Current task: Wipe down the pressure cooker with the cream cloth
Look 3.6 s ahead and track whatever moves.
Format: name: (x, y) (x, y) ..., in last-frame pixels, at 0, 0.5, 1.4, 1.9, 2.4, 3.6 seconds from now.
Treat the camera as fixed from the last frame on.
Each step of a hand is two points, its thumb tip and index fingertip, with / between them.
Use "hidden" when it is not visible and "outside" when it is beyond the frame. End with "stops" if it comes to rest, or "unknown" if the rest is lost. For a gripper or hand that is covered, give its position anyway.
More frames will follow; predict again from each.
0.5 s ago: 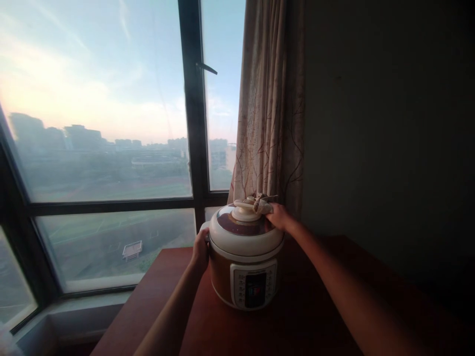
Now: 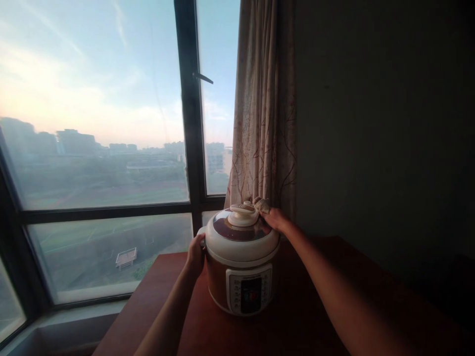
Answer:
cream cloth: (262, 207) (270, 225) (268, 207) (269, 218) (270, 237) (268, 209)
left hand: (207, 233)/(208, 238) (203, 243)/(209, 242) (202, 242)/(208, 244) unknown
right hand: (258, 213)/(263, 213) (262, 242)/(258, 220) (261, 211)/(265, 208) unknown

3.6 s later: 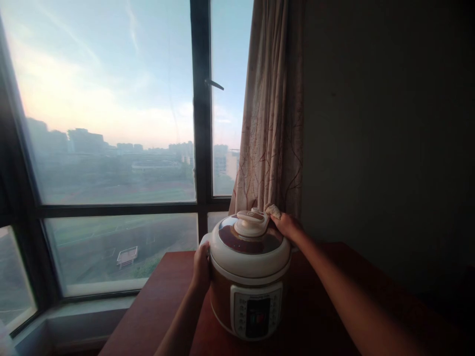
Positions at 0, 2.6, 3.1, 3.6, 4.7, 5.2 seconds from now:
cream cloth: (274, 212) (247, 205) (266, 208) (264, 207) (246, 204) (245, 205)
right hand: (270, 216)/(273, 222) (248, 207)/(248, 214) (267, 215)/(265, 215) (262, 210)/(261, 209) (241, 201)/(243, 200) (242, 208)/(243, 211)

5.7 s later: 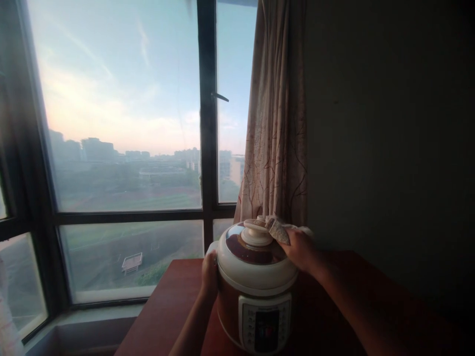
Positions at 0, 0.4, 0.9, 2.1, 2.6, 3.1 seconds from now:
cream cloth: (269, 228) (287, 244) (278, 232) (288, 226) (232, 216) (272, 218)

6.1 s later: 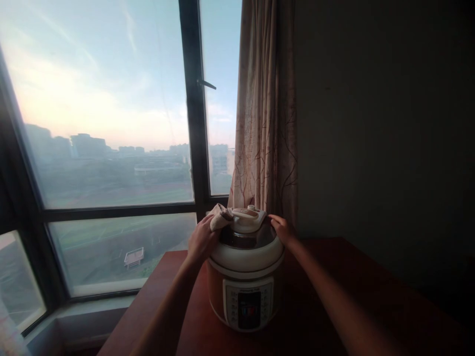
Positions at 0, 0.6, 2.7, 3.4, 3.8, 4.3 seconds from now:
cream cloth: (220, 218) (264, 258) (247, 203) (247, 206) (219, 210) (237, 245)
left hand: (220, 224)/(223, 219) (288, 298)/(290, 255) (245, 208)/(246, 210) (249, 209)/(249, 208) (228, 210)/(233, 208) (255, 269)/(254, 240)

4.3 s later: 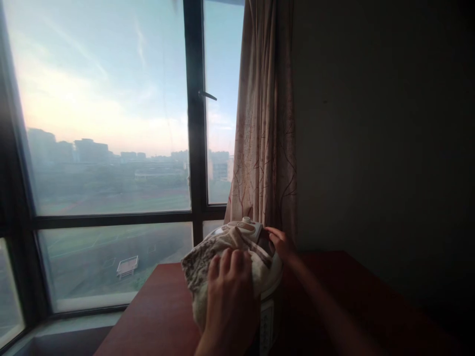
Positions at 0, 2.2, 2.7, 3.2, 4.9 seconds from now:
cream cloth: (232, 260) hidden (210, 224) (205, 256) (216, 271)
right hand: (270, 235)/(262, 229) (271, 236)/(264, 229) (271, 234)/(264, 230) (272, 235)/(263, 229) (279, 323)/(269, 288)

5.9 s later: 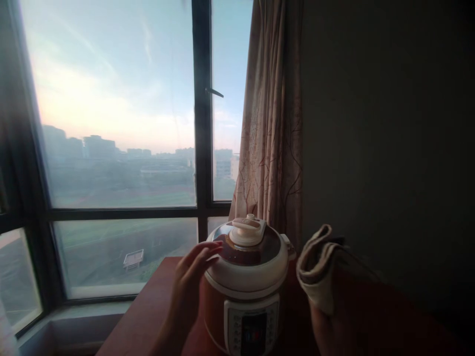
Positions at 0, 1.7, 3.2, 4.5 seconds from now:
cream cloth: (324, 267) hidden (295, 267) (302, 296)
left hand: (211, 248)/(219, 247) (204, 250)/(206, 241) stops

